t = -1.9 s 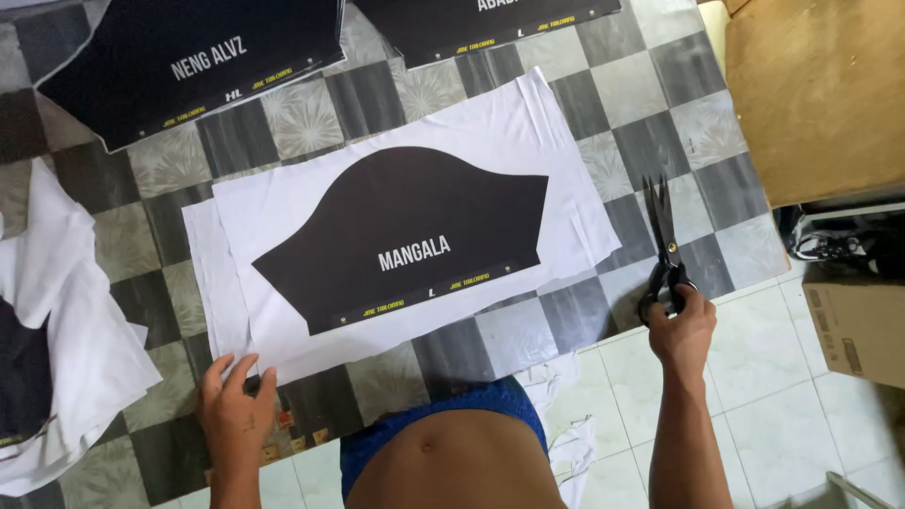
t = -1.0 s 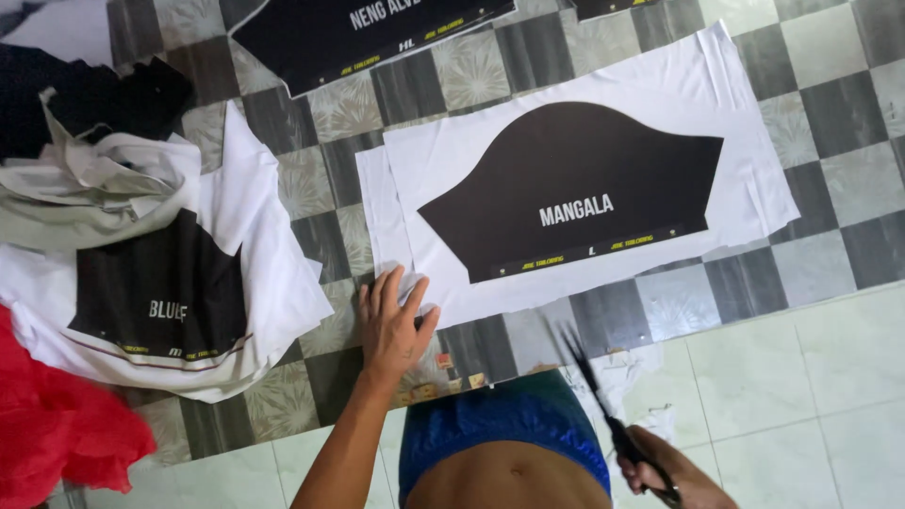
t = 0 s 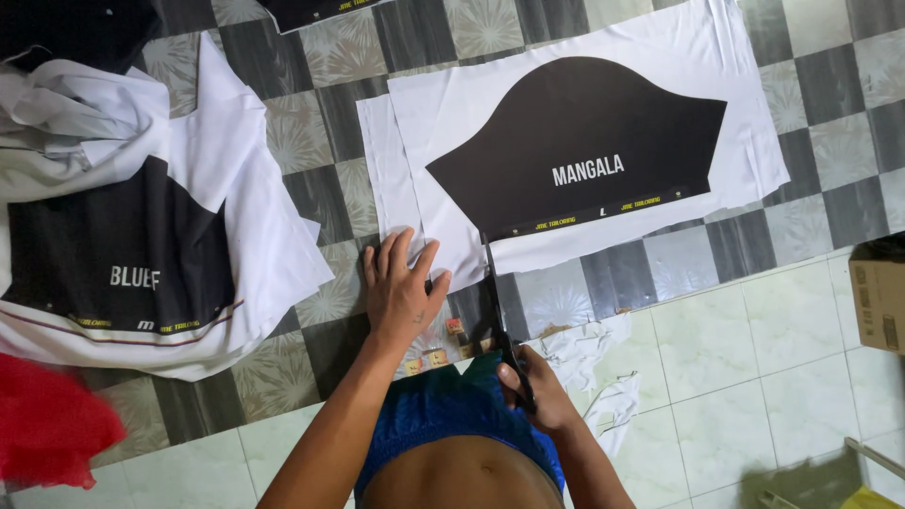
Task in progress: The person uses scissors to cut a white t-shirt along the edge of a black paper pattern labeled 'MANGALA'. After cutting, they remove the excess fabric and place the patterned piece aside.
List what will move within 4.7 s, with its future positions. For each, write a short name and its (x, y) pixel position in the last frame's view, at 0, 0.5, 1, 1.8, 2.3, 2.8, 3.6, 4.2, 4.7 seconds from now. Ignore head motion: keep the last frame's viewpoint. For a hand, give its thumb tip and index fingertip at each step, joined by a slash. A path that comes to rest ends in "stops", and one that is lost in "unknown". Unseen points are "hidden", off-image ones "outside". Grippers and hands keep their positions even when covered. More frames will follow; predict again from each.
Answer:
black tailor's scissors: (502, 329) (501, 330) (497, 323) (497, 323) (502, 317) (517, 288) (528, 282) (516, 273) (510, 263)
right hand: (498, 365)/(510, 371) (496, 367)/(509, 376) (493, 354)/(497, 365) (489, 356)/(503, 363) (495, 351)/(502, 360) (522, 317)/(533, 325) (535, 307)/(545, 314) (519, 298)/(535, 306) (516, 296)/(535, 299)

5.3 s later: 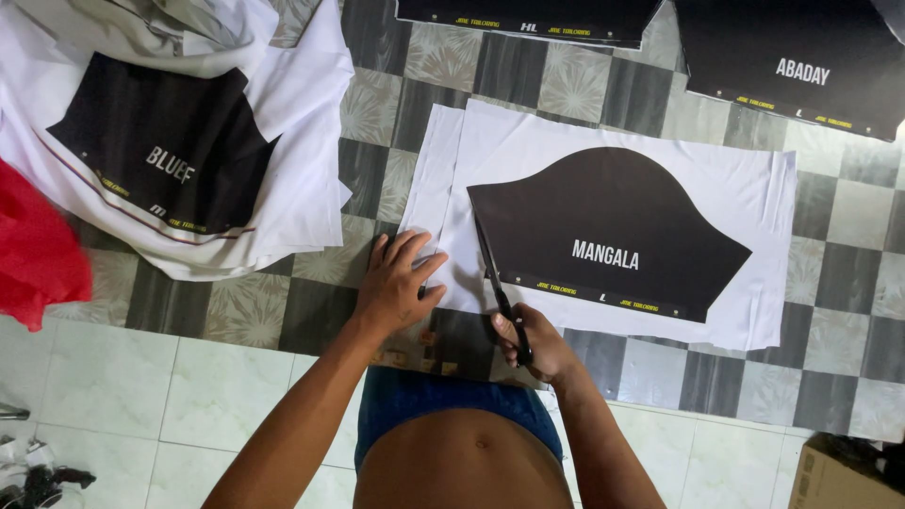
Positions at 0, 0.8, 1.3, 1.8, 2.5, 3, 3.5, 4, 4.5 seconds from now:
black tailor's scissors: (498, 287) (490, 245) (479, 220) (549, 327) (689, 430) (697, 403) (697, 404) (701, 405) (701, 396)
left hand: (443, 287)/(445, 256) (443, 288)/(445, 254) (442, 285)/(441, 255) (389, 257)/(399, 233) (508, 300)/(513, 279) (528, 312)/(529, 289) stops
right hand: (491, 310)/(501, 326) (489, 266)/(498, 281) (471, 244)/(489, 254) (558, 368)/(546, 370) (688, 458)/(669, 467) (693, 425)/(679, 437) (688, 428)/(679, 438) (687, 428)/(684, 440) (692, 416)/(681, 429)

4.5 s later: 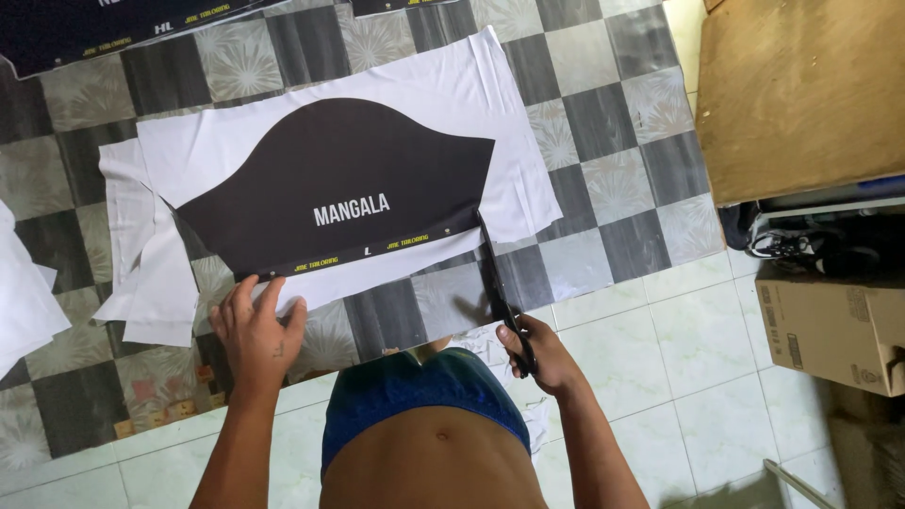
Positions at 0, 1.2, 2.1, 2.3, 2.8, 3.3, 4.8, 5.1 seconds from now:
black tailor's scissors: (502, 301) (498, 302) (473, 292) (461, 291) (455, 288) (459, 274) (469, 236) (471, 223)
left hand: (297, 301)/(280, 281) (297, 302)/(279, 281) (294, 317)/(285, 288) (291, 323)/(286, 295) stops
right hand: (493, 325)/(503, 340) (489, 330)/(504, 343) (462, 312)/(469, 333) (447, 305)/(454, 331) (437, 297)/(441, 323) (443, 287)/(448, 315) (450, 242)/(458, 270) (456, 226)/(459, 260)

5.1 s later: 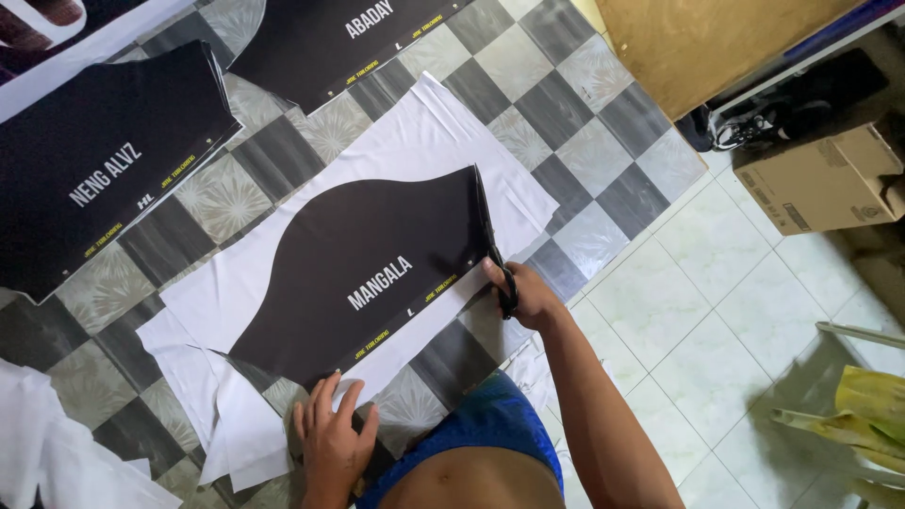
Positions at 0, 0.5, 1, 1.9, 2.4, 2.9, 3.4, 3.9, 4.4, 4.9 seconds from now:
black tailor's scissors: (493, 249) (492, 238) (542, 162) (525, 140) (524, 138) (512, 142) (502, 150) (498, 157) (484, 173) (471, 181)
left hand: (372, 411)/(363, 386) (372, 410)/(363, 387) (470, 275)/(445, 258) (485, 225)/(448, 230) (485, 227)/(446, 232) stops
right hand: (483, 258)/(497, 285) (481, 253)/(499, 272) (569, 177)/(579, 178) (553, 145)/(562, 140) (556, 148)/(564, 136) (541, 151)/(552, 141) (530, 160)/(540, 152) (516, 172)/(532, 164) (502, 193)/(519, 178) (480, 200)/(504, 187)

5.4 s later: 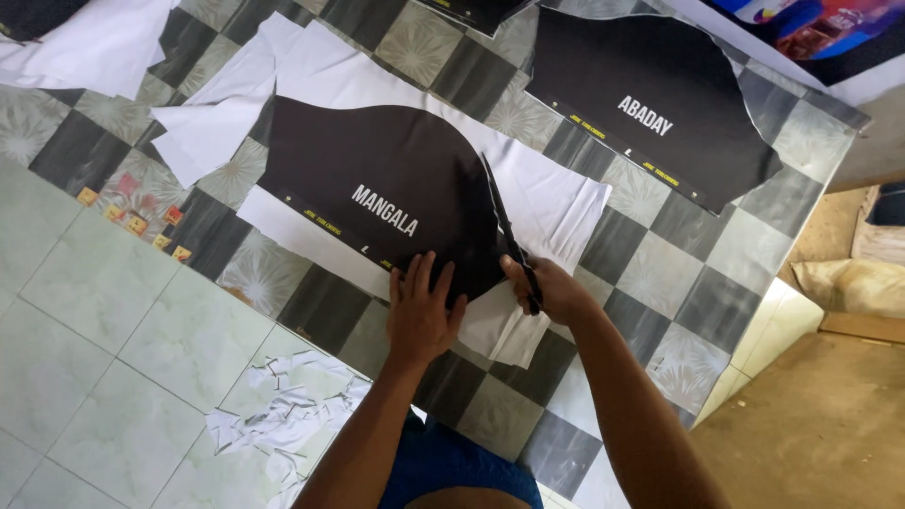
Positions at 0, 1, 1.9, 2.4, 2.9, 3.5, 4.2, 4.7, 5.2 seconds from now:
black tailor's scissors: (511, 243) (526, 213) (521, 183) (515, 168) (511, 149) (511, 130) (497, 114) (484, 102) (482, 95)
right hand: (497, 255)/(517, 278) (519, 235)/(538, 244) (519, 204)/(539, 213) (513, 190)/(535, 198) (521, 177)/(547, 177) (528, 155)/(547, 150) (515, 137)/(527, 127) (507, 123)/(522, 108) (511, 107)/(523, 97)

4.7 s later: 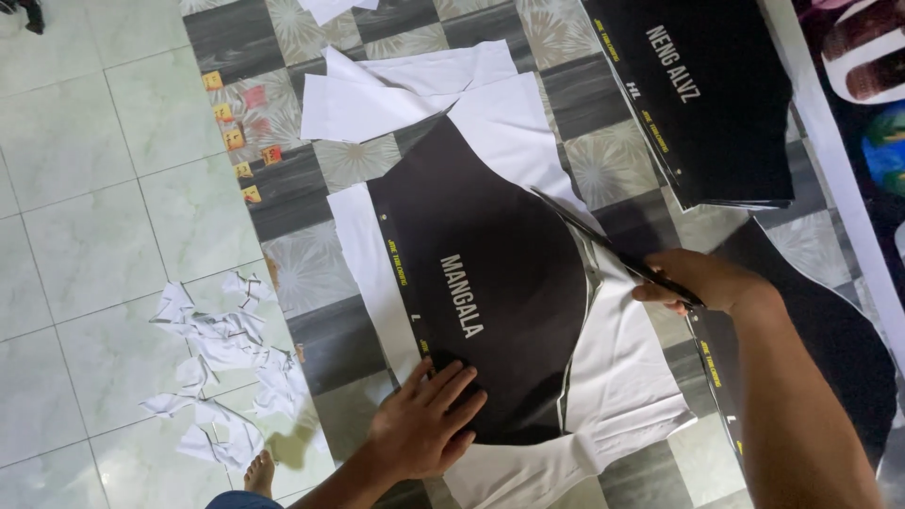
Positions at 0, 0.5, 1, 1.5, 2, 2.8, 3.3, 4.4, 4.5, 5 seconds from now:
black tailor's scissors: (628, 260) (631, 253) (620, 235) (611, 224) (592, 221) (553, 220) (536, 222) (508, 199) (505, 197) (522, 211)
right hand: (635, 296)/(661, 296) (651, 287)/(671, 289) (658, 259)/(665, 265) (646, 245)/(656, 252) (606, 260)/(633, 251) (561, 256)/(585, 255) (542, 262)/(559, 262) (497, 233)/(520, 241) (494, 228)/(525, 242) (522, 255)/(546, 289)

